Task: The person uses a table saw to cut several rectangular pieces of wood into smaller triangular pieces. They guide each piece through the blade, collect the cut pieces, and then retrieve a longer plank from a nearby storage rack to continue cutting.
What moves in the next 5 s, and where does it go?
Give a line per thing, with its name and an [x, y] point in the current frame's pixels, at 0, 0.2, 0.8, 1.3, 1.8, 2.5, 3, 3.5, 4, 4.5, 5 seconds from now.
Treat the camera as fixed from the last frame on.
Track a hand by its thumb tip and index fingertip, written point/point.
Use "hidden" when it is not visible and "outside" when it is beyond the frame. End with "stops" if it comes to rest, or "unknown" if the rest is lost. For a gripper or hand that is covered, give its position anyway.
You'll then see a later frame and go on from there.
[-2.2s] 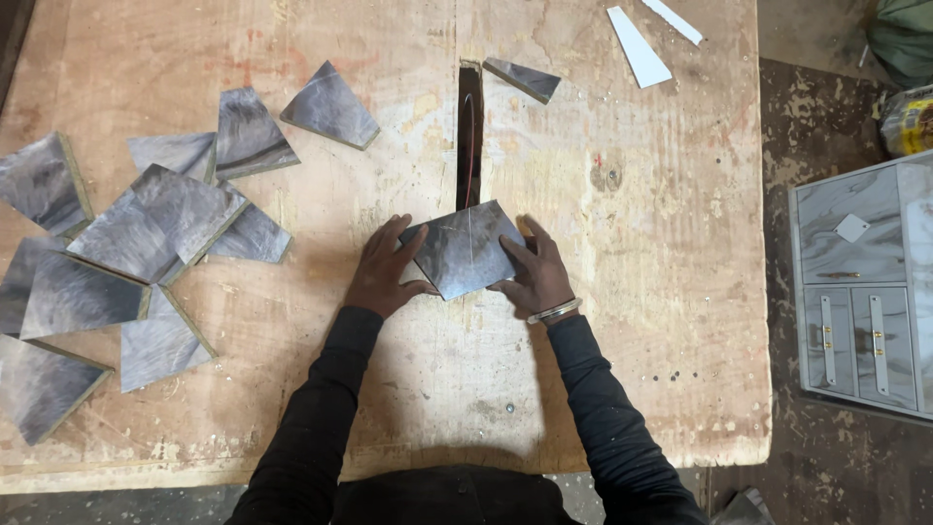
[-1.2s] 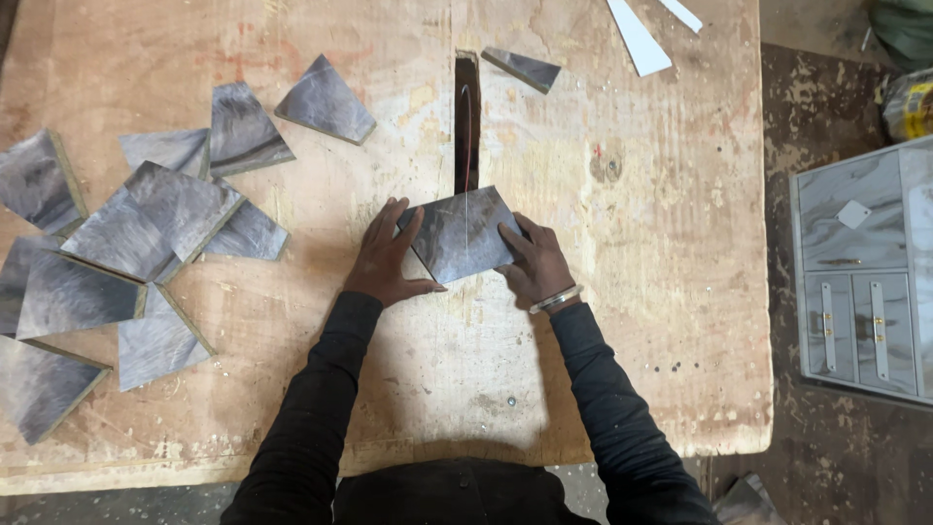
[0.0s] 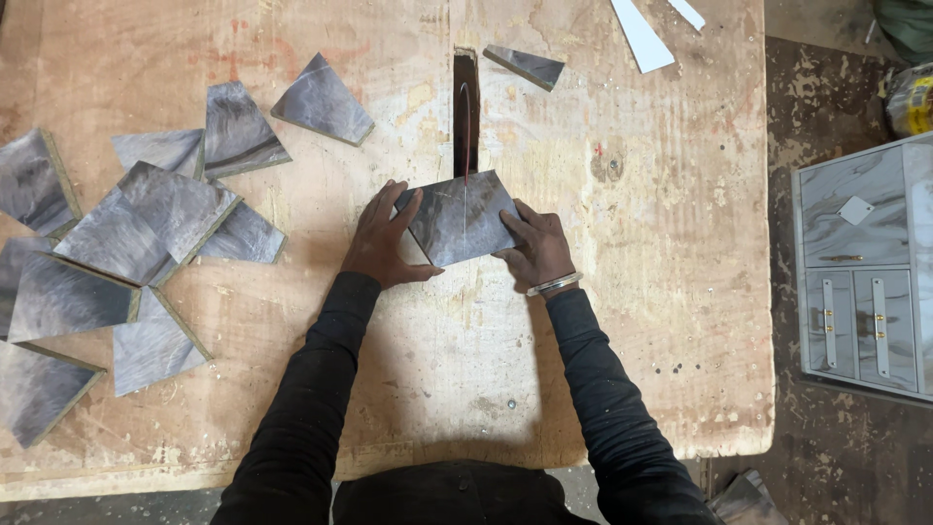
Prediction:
grey marble-patterned wood piece: [459, 219] [460, 212] [461, 186] [459, 165] [427, 160] [336, 298] [192, 281] stops
grey marble-patterned cut half: hidden hidden hidden hidden [517, 154] [409, 285] [283, 257] stops
left hand: [436, 271]/[417, 191] [437, 265]/[419, 185] [438, 240]/[420, 160] [440, 219]/[419, 137] [431, 212]/[406, 127] [374, 340]/[286, 291] [282, 355]/[197, 337] [401, 385]/[385, 345] [526, 488]/[545, 458] outside outside
right hand: [496, 259]/[502, 210] [495, 253]/[500, 202] [496, 227]/[505, 177] [496, 205]/[505, 153] [523, 193]/[536, 151] [438, 316]/[442, 285] [440, 354]/[448, 330] [521, 438]/[514, 436] [506, 481]/[518, 469] outside outside

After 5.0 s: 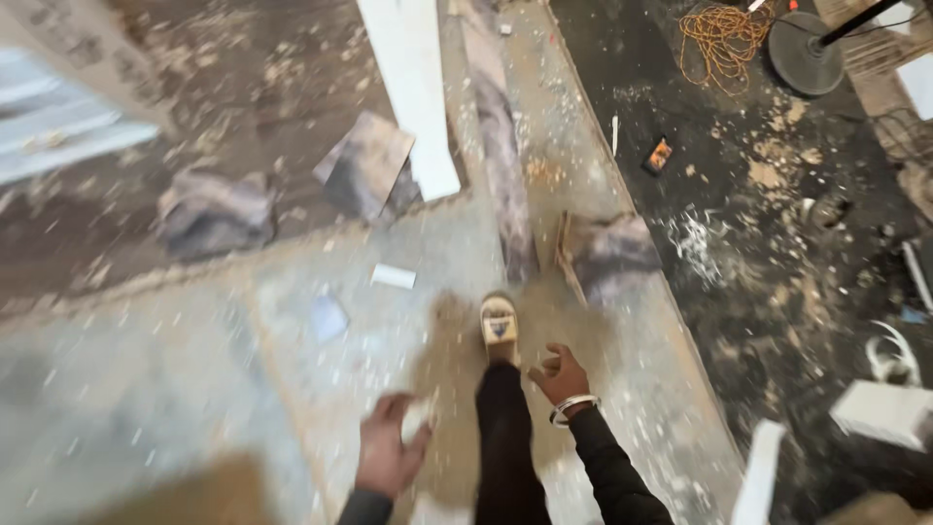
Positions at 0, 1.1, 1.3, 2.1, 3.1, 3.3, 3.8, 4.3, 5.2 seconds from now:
long marble-patterned plank: [499, 139] [500, 124] [502, 152] outside outside outside outside outside outside
left hand: [427, 424]/[415, 399] [524, 301]/[498, 299] [507, 286]/[486, 294] outside outside outside outside outside outside
right hand: [523, 367]/[548, 343] [516, 269]/[550, 254] [533, 194]/[520, 204] outside outside outside outside outside outside

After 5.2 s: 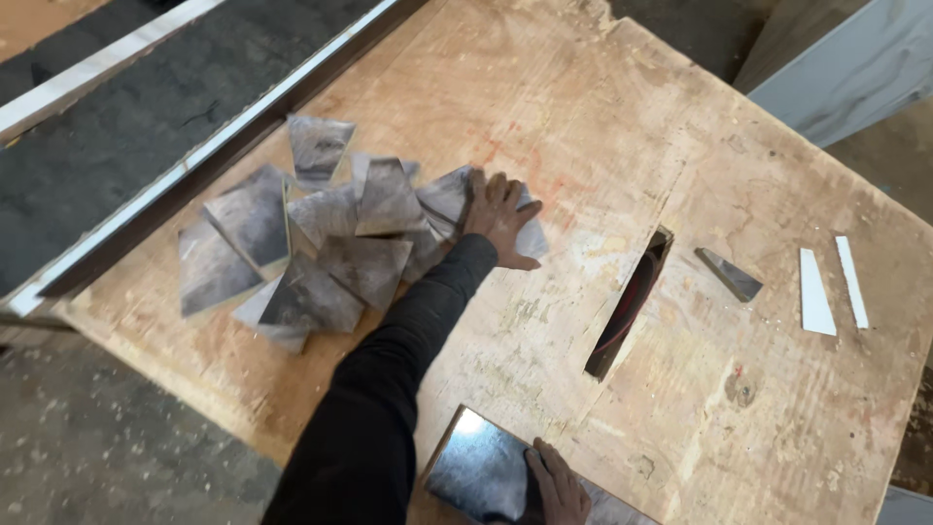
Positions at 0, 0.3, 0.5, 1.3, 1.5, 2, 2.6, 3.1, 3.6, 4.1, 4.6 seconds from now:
grey marble-patterned wood piece: [309, 296] [309, 296] [309, 296] [309, 296] [309, 296] [309, 296] [309, 296] [309, 296] [208, 327] [237, 328] [218, 310]
grey marble-patterned cut half: [367, 267] [367, 267] [367, 267] [367, 267] [367, 267] [367, 267] [367, 267] [291, 300] [301, 240] [299, 254] [299, 254]
grey marble-patterned wedge: [519, 226] [467, 289] [432, 316] [412, 291] [412, 291] [412, 291] [412, 291] [403, 278] [328, 328] stops
dark-streaked marble-patterned wedge: [449, 198] [417, 246] [391, 273] [349, 338] [349, 338] [349, 338] [349, 338] hidden hidden hidden hidden
long marble-patterned plank: [583, 503] [599, 524] outside outside outside outside outside outside outside outside [665, 518]
left hand: [535, 269]/[538, 201] [479, 333]/[491, 256] [447, 363]/[456, 285] outside/[492, 455] [470, 512]/[496, 434] [526, 448]/[538, 394] [480, 373]/[474, 317] [426, 291]/[399, 236] [320, 245]/[287, 213] [473, 431]/[474, 364] [309, 300]/[246, 274]
right hand: [494, 507]/[535, 450] [496, 516]/[531, 451] [495, 520]/[527, 458] outside outside outside/[707, 505] outside/[592, 479] outside/[605, 478] outside/[638, 491] outside/[666, 489] [605, 516]/[656, 471]

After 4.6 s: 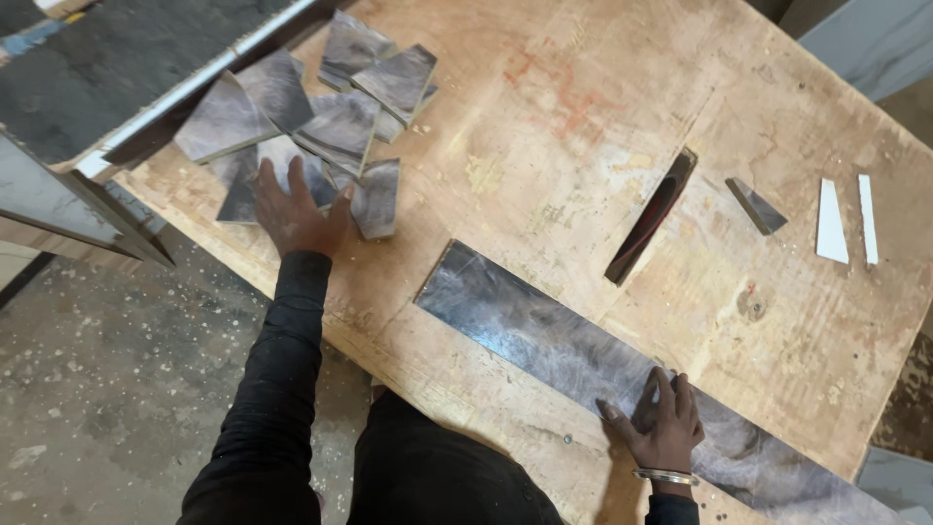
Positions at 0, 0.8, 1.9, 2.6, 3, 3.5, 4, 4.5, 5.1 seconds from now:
grey marble-patterned wood piece: [270, 178] [318, 192] [299, 202] [294, 195] hidden hidden hidden hidden hidden
grey marble-patterned wedge: [223, 121] [232, 122] [242, 131] [242, 131] hidden hidden hidden hidden hidden
left hand: [350, 186]/[295, 150] [291, 175]/[206, 126] [279, 207]/[207, 173] [265, 203]/[209, 161] [636, 493]/[652, 460] outside outside outside outside
right hand: [613, 414]/[664, 374] [426, 197]/[463, 167] [567, 516]/[545, 492] outside outside outside outside outside outside

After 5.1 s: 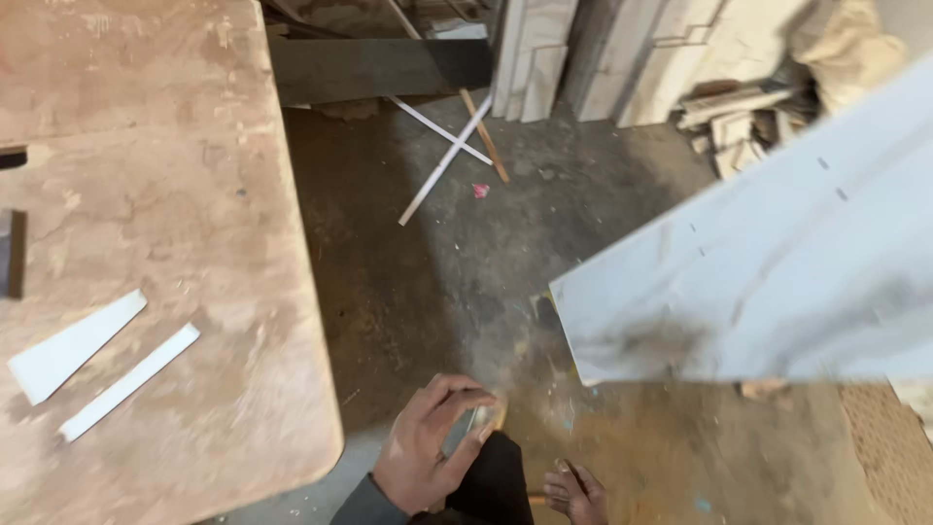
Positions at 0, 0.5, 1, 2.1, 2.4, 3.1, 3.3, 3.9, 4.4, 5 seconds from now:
wide dark grey board: [382, 69] [382, 69] [382, 69] [382, 69] [382, 69] [361, 82] [360, 81] outside outside outside
left hand: [478, 427]/[478, 397] [462, 189]/[451, 181] outside outside outside [314, 99]/[329, 128] [321, 100]/[333, 119] outside/[358, 16] outside outside
right hand: [554, 454]/[546, 452] [568, 176]/[564, 174] outside outside [425, 46]/[433, 48] [415, 73]/[411, 52] [408, 61]/[412, 57] outside outside outside

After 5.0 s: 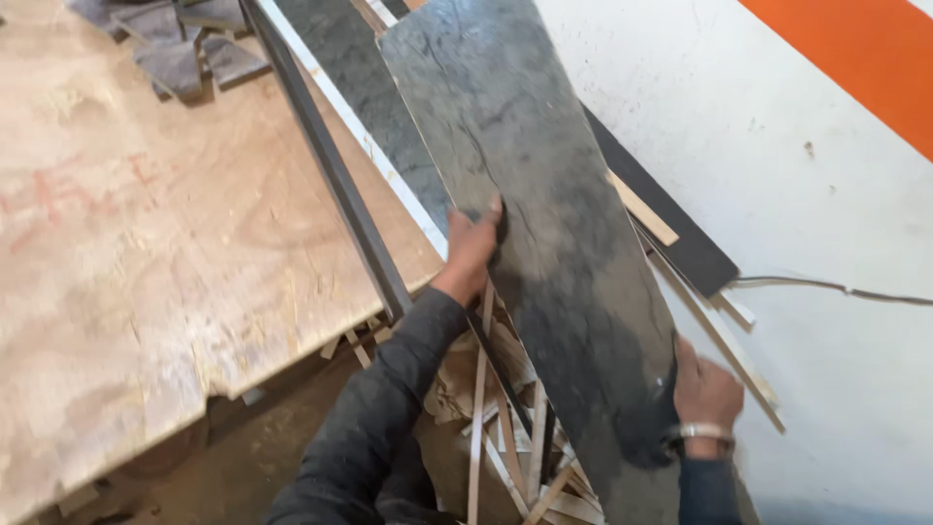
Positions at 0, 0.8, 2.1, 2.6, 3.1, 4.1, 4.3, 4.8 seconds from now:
wide dark grey board: [554, 255] [466, 117] [480, 153] stops
bunch of long wooden strips: [547, 349] [547, 349] [552, 297] [727, 375] [655, 273] [523, 100] [554, 137] [627, 195]
left hand: [495, 199]/[470, 201] [518, 253]/[517, 198] [562, 355]/[561, 359] [685, 425]/[680, 402] [650, 183]/[660, 205] [479, 143]/[447, 93] [474, 142]/[454, 98] [601, 220]/[590, 179]
right hand: [680, 340]/[688, 378] [576, 262]/[601, 254] [571, 353]/[572, 352] [627, 433]/[639, 422] [623, 383]/[641, 355] [531, 232]/[566, 196] [593, 275]/[629, 257] [621, 416]/[636, 421]

